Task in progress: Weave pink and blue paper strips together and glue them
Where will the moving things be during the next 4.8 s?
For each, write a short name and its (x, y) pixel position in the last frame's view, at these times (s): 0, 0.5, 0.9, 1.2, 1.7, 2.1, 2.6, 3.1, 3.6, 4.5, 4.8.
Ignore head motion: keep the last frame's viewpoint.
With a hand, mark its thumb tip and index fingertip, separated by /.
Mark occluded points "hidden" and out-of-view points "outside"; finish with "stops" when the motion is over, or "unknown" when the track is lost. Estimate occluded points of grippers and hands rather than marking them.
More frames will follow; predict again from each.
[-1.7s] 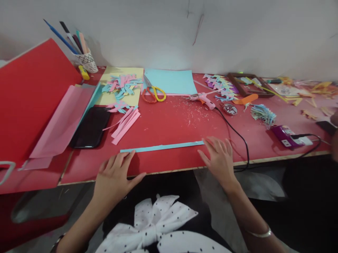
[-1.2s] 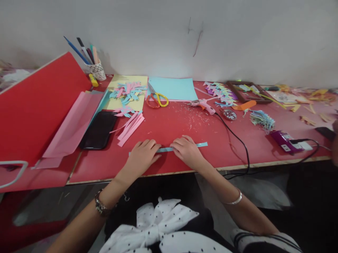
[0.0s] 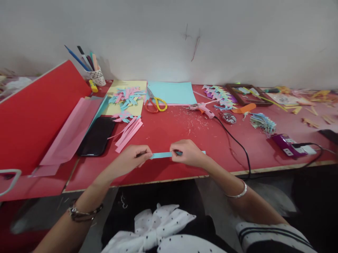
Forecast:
long light blue paper strip: (164, 155) (160, 155) (155, 158) (149, 154) (150, 143) (153, 150) (149, 151) (147, 156) (170, 144) (167, 147) (164, 150)
small light blue paper scrap: hidden hidden hidden (190, 146) (181, 125) stops
left hand: (152, 154)/(145, 162) (133, 158)/(124, 165) (125, 161)/(117, 168) (121, 159)/(114, 166) (119, 155)/(120, 157) (117, 155)/(121, 156) (136, 148)/(139, 146) (143, 152)/(138, 162) (123, 141)/(126, 139) (151, 147)/(146, 158) (135, 150)/(132, 161)
right hand: (175, 155)/(176, 157) (187, 152)/(188, 155) (189, 153)/(190, 156) (195, 146)/(197, 149) (191, 127)/(187, 120) (190, 136)/(183, 126) (159, 155)/(165, 157) (163, 156)/(172, 165) (178, 147)/(183, 155) (177, 145)/(178, 151) (197, 138)/(197, 143)

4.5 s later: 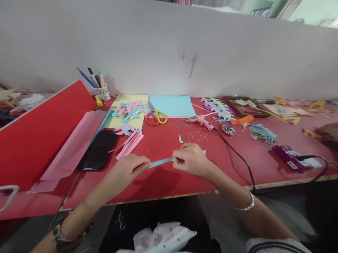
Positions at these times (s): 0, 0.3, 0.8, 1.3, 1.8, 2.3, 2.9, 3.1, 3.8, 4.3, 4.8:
long light blue paper strip: (166, 161) (163, 163) (158, 164) (160, 170) (157, 167) (155, 170) (165, 166) (169, 161) (173, 165) (173, 169) (184, 175)
left hand: (150, 162)/(145, 173) (135, 165)/(132, 175) (133, 171)/(134, 181) (137, 173)/(137, 184) (137, 171)/(138, 182) (140, 175)/(138, 183) (142, 146)/(147, 138) (151, 131)/(148, 121) (171, 132)/(168, 132) (167, 132)/(168, 133) (164, 145)/(167, 142)
right hand: (177, 159)/(178, 164) (197, 151)/(197, 156) (178, 142)/(175, 146) (178, 141)/(173, 134) (159, 128)/(156, 131) (139, 115)/(132, 117) (155, 162)/(158, 160) (165, 153)/(169, 153) (163, 126)/(167, 129) (167, 127)/(169, 130) (166, 136)/(167, 140)

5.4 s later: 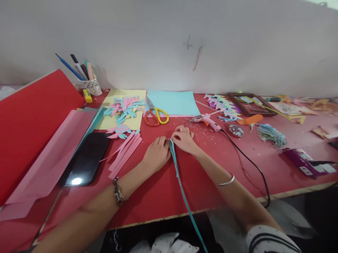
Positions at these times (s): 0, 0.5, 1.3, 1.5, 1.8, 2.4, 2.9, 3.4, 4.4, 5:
long light blue paper strip: (181, 187) (174, 192) (195, 185) (200, 183) (194, 191) (187, 189) (175, 201) (179, 206) (201, 196) (201, 194)
left hand: (168, 149)/(169, 142) (166, 149)/(169, 140) (164, 150)/(171, 144) (163, 154)/(168, 145) (159, 161)/(163, 152) (161, 161)/(163, 150) (164, 160)/(165, 152) (163, 159)/(163, 150) (159, 159)/(165, 152) (160, 158)/(166, 152)
right hand: (172, 137)/(171, 141) (171, 139)/(173, 144) (172, 138)/(171, 141) (169, 143)/(167, 145) (166, 145)/(167, 149) (166, 145)/(169, 150) (165, 146)/(169, 151) (166, 148)/(167, 151) (168, 149)/(171, 151) (171, 152)/(173, 154)

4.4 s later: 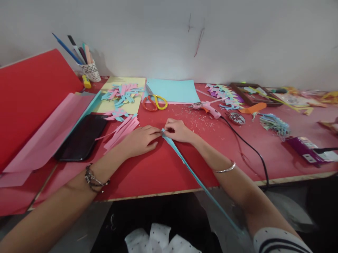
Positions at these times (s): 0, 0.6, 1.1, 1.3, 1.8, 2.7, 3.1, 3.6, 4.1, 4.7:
long light blue paper strip: (196, 178) (197, 176) (201, 167) (199, 167) (202, 163) (173, 131) (167, 121) (164, 112) (170, 129) (167, 140)
left hand: (156, 142)/(162, 136) (157, 140)/(163, 136) (156, 140)/(164, 137) (157, 142)/(163, 139) (159, 136)/(162, 131) (153, 130)/(150, 144) (135, 118)/(131, 132) (125, 113)/(121, 126) (150, 129)/(150, 138) (154, 134)/(152, 144)
right hand: (165, 133)/(168, 135) (168, 136)/(170, 137) (169, 134)/(171, 136) (170, 135)/(172, 137) (173, 143)/(172, 146) (175, 134)/(174, 137) (193, 123)/(194, 127) (228, 103)/(227, 108) (171, 130)/(170, 134) (164, 137)/(169, 145)

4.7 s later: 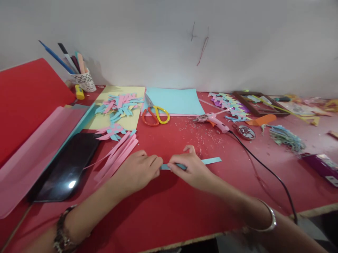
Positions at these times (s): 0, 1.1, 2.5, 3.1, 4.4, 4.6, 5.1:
long light blue paper strip: (172, 167) (180, 151) (190, 205) (199, 188) (198, 170) (202, 167) (207, 172)
left hand: (156, 161)/(153, 172) (145, 146)/(148, 143) (156, 159)/(156, 164) (154, 156)/(157, 155) (155, 158)/(159, 152) (154, 159)/(157, 151) (145, 174)/(158, 165)
right hand: (168, 163)/(175, 173) (181, 157)/(178, 153) (160, 172)/(165, 168) (161, 164)/(169, 164) (165, 159)/(167, 162) (167, 159)/(171, 163) (167, 161)/(171, 162)

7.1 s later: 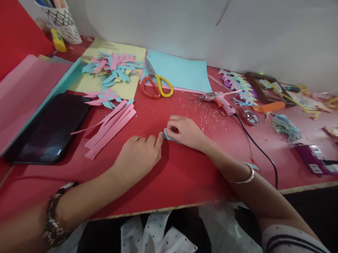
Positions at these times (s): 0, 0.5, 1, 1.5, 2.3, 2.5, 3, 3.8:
long light blue paper strip: (209, 150) (208, 150) (208, 149) (205, 149) (206, 144) stops
left hand: (154, 147)/(159, 135) (154, 148)/(161, 137) (154, 147)/(161, 136) (155, 146)/(162, 137) (172, 164)/(168, 146) (173, 165)/(169, 143) (173, 165)/(172, 142) (176, 166)/(175, 142)
right hand: (167, 129)/(175, 134) (164, 128)/(170, 134) (171, 128)/(177, 133) (178, 126)/(184, 132) (171, 134)/(177, 140) (172, 134)/(178, 140) (180, 131)/(187, 136) (182, 132)/(185, 138)

